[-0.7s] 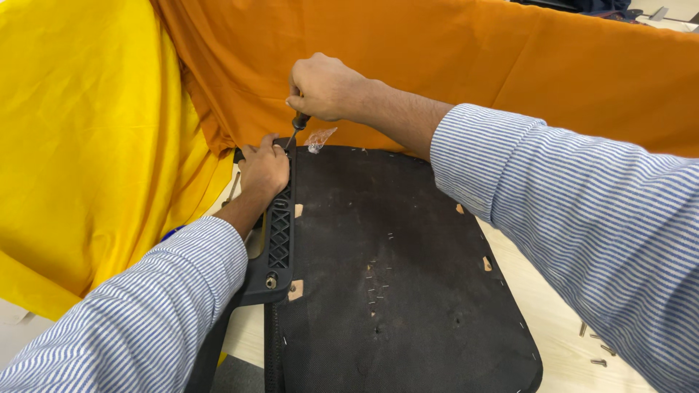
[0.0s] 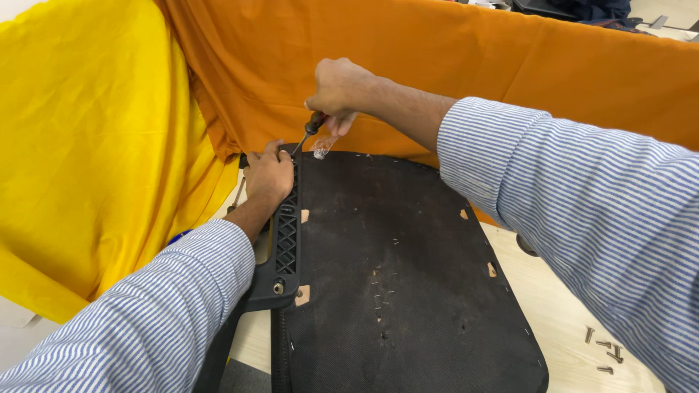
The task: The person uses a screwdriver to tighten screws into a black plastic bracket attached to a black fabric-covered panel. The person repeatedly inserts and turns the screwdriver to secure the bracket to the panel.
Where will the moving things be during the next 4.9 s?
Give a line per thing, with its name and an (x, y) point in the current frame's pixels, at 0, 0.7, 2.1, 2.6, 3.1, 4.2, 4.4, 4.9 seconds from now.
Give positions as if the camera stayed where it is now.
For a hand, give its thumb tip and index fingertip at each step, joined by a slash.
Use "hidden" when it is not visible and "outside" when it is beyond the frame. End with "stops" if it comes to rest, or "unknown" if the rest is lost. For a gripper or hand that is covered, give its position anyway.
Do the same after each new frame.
red and black handled screwdriver: (312, 126) (312, 127) (294, 120) (295, 117) (348, 166) (545, 313) stops
dark green-black handled screwdriver: (234, 204) (234, 204) (234, 204) (234, 204) (234, 204) (259, 203) (265, 206) (255, 214)
left hand: (284, 153)/(278, 141) (277, 152)/(273, 150) (302, 152)/(293, 155) (311, 191)/(270, 169) (309, 198)/(267, 173) (261, 208)/(256, 199) (272, 220)/(268, 211) (264, 227)/(265, 223)
right hand: (314, 103)/(330, 120) (310, 114)/(333, 122) (299, 120)/(294, 113) (301, 115)/(290, 109) (363, 181)/(371, 161) (371, 279)/(364, 280) (371, 270)/(386, 292) (359, 273)/(392, 281)

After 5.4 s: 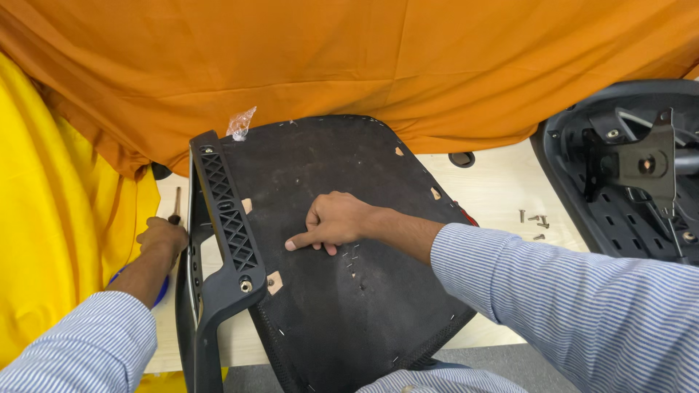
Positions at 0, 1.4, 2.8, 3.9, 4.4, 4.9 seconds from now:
dark green-black handled screwdriver: (175, 218) (260, 152) (236, 134) (214, 111) (208, 128) (202, 119)
left hand: (176, 228)/(162, 229) (220, 161)/(217, 151) (210, 156)/(212, 148) (223, 172)/(168, 140) (218, 177)/(186, 146) (216, 176)/(190, 151)
right hand: (292, 248)/(327, 251) (263, 171)/(262, 145) (247, 140)/(238, 129) (222, 105)/(224, 88) (224, 125)/(217, 112) (218, 111)/(214, 102)

